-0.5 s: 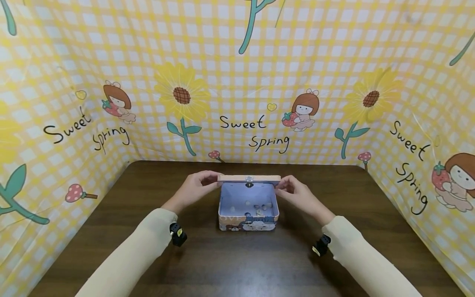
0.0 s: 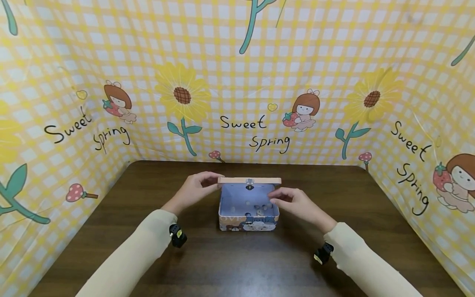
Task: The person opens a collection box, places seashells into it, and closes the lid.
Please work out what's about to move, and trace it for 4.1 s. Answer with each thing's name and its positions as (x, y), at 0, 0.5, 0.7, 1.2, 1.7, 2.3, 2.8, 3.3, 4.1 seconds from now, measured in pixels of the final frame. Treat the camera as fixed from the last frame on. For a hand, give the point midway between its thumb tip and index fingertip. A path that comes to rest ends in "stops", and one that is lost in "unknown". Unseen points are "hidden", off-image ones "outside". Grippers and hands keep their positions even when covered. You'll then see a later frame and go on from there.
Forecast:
right hand: (258, 198) (246, 198) (241, 198) (237, 201) (237, 209) (237, 221) (236, 227) (236, 231) unknown

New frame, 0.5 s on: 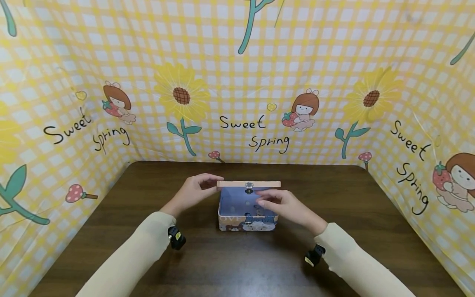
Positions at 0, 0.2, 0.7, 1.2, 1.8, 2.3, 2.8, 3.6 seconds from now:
right hand: (245, 198) (240, 198) (236, 201) (236, 210) (236, 221) (235, 227) (235, 231) unknown

